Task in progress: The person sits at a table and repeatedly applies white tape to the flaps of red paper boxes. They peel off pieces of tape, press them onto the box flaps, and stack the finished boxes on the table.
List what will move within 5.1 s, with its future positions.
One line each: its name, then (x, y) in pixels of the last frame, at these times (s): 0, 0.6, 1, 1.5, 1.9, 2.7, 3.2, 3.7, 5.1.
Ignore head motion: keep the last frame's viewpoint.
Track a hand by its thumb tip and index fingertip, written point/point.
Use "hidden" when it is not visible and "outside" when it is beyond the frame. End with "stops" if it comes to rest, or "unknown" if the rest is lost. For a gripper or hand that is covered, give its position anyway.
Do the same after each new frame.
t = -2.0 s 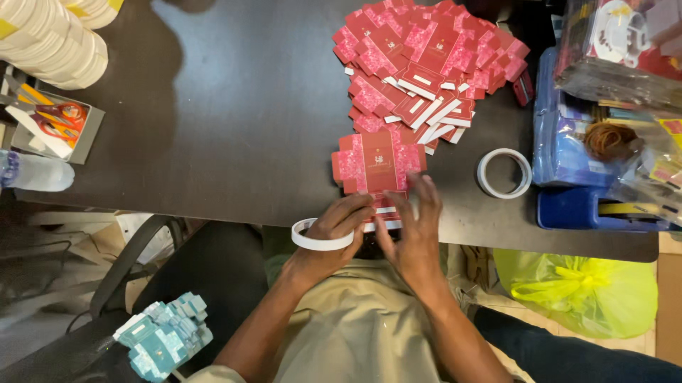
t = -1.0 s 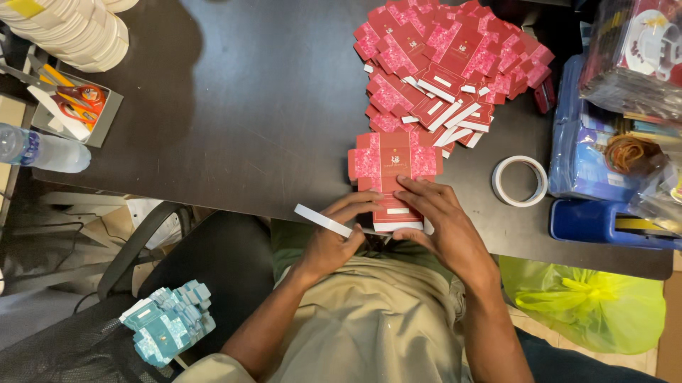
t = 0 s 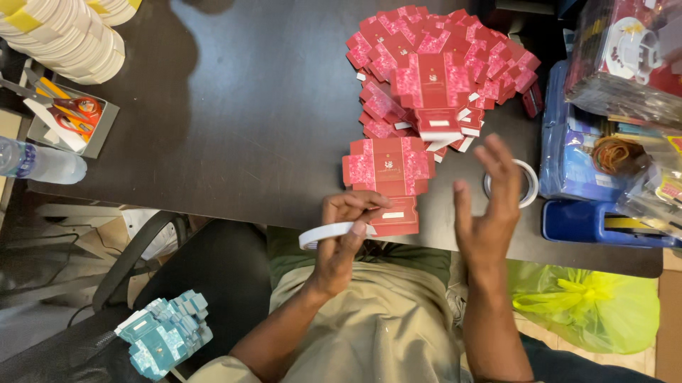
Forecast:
white tape roll: (335, 234) (362, 245) (361, 244) (360, 244) (355, 242) (328, 233) (335, 228) (349, 224) (333, 225)
flat red paper box: (433, 87) (431, 59) stops
flat red paper box: (389, 174) (389, 174) (389, 174) (389, 174) (389, 174) (389, 174) (389, 174) (389, 174) (455, 135)
left hand: (360, 225)/(359, 203) (405, 223)/(402, 222) (402, 224)/(397, 226) (403, 226)/(397, 226) (407, 241)/(400, 221) (366, 222)/(380, 216) (368, 230)/(389, 209) (366, 247)/(390, 209) (351, 233)/(370, 205)
right hand: (463, 178)/(477, 151) (443, 215)/(439, 207) (427, 220)/(415, 210) (425, 220)/(416, 210) (417, 219)/(417, 208) (385, 219)/(386, 207) (376, 221)/(381, 202) (374, 223)/(384, 201) (442, 187)/(491, 158)

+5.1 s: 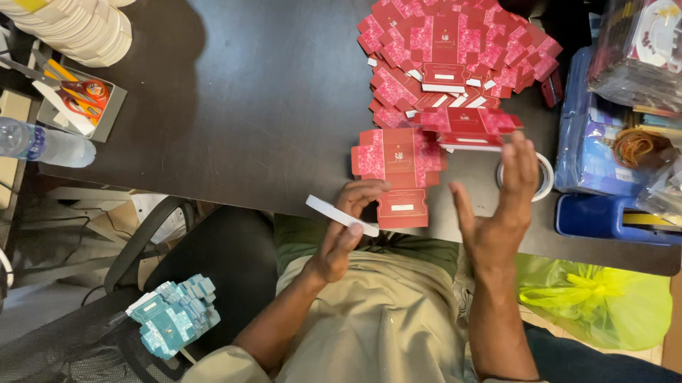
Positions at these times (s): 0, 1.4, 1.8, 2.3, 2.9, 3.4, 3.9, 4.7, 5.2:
white tape roll: (340, 216) (368, 235) (356, 225) (337, 220) (337, 223) (323, 216) (297, 220) (334, 228) (358, 235)
flat red paper box: (469, 124) (450, 113) (450, 113) (450, 113) (450, 113) (450, 113) (450, 113) hidden hidden
flat red paper box: (400, 168) (400, 168) (400, 168) (400, 168) (400, 168) (399, 167) (505, 128) (455, 58) (452, 59)
left hand: (359, 224)/(379, 196) (407, 218)/(402, 220) (406, 224)/(402, 212) (375, 217)/(390, 204) (371, 216)/(389, 199) (357, 228)/(380, 201) (334, 215)/(353, 200) (354, 236)/(377, 190) (411, 223)/(409, 215)
right hand: (454, 179)/(508, 149) (429, 214)/(426, 200) (426, 215)/(426, 199) (424, 216)/(426, 200) (385, 208)/(388, 189) (394, 230)/(394, 194) (543, 191)/(544, 178) (437, 173)/(441, 152) (429, 224)/(438, 206)

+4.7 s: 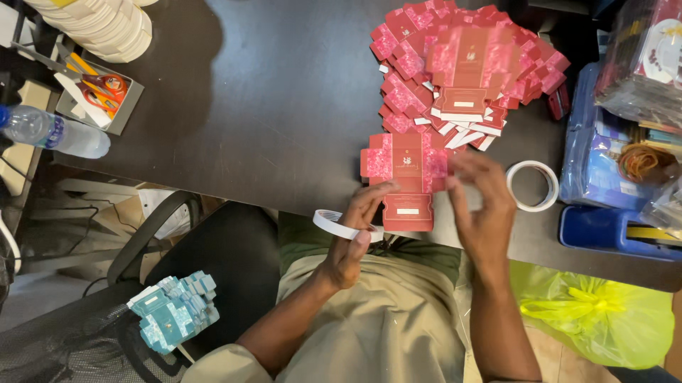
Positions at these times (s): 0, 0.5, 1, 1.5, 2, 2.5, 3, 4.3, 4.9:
white tape roll: (346, 226) (368, 235) (379, 236) (378, 235) (343, 222) (343, 227) (345, 230) (331, 222) (367, 235)
flat red paper box: (407, 172) (407, 172) (407, 172) (407, 172) (407, 172) (407, 172) (407, 172) (483, 72) (480, 75)
left hand: (366, 233)/(390, 190) (420, 226)/(418, 217) (417, 227)/(415, 224) (418, 226)/(416, 224) (380, 218)/(396, 208) (384, 217)/(396, 208) (379, 223)/(396, 206) (375, 221)/(391, 199) (419, 221)/(416, 217)
right hand: (448, 177)/(452, 157) (437, 228)/(447, 211) (443, 217)/(431, 204) (433, 220)/(432, 205) (432, 219)/(432, 206) (427, 219)/(434, 202) (394, 214)/(398, 196) (480, 164)/(507, 131) (447, 222)/(447, 209)

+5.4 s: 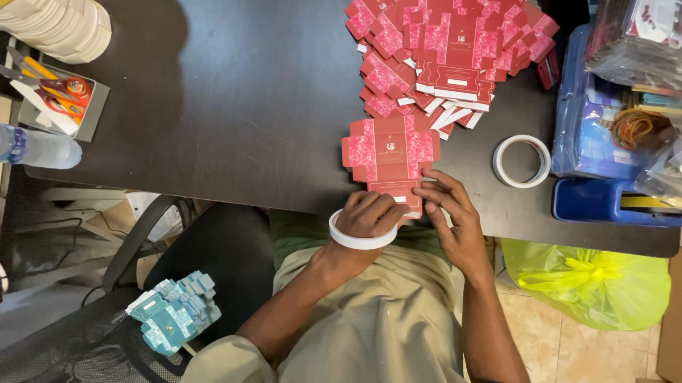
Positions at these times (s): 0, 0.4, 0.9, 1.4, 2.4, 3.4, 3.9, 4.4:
white tape roll: (362, 229) (314, 226) (323, 240) (355, 240) (368, 229) (332, 219) (330, 222) (319, 214)
left hand: (405, 213)/(404, 212) (352, 203)/(358, 195) (358, 242)/(364, 227) (401, 227)/(401, 220) (409, 214)/(404, 211) (375, 205)/(388, 193) (368, 208)/(385, 197) (356, 218)/(381, 198)
right hand: (431, 201)/(416, 188) (414, 216)/(431, 185) (416, 216)/(423, 191) (413, 230)/(413, 227) (432, 204)/(423, 197) (420, 204)/(424, 196) (383, 202)/(385, 181) (394, 226)/(395, 189)

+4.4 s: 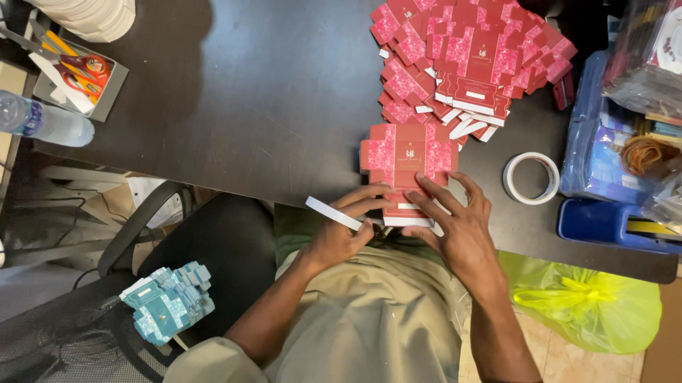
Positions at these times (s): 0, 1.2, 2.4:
white tape roll: (335, 214) (375, 242) (378, 231)
flat red paper box: (409, 165) (502, 45) (502, 45)
left hand: (370, 222)/(397, 203) (426, 244)/(432, 208) (419, 223)/(417, 217)
right hand: (405, 233)/(410, 196) (409, 238)/(406, 214) (449, 208)/(439, 196)

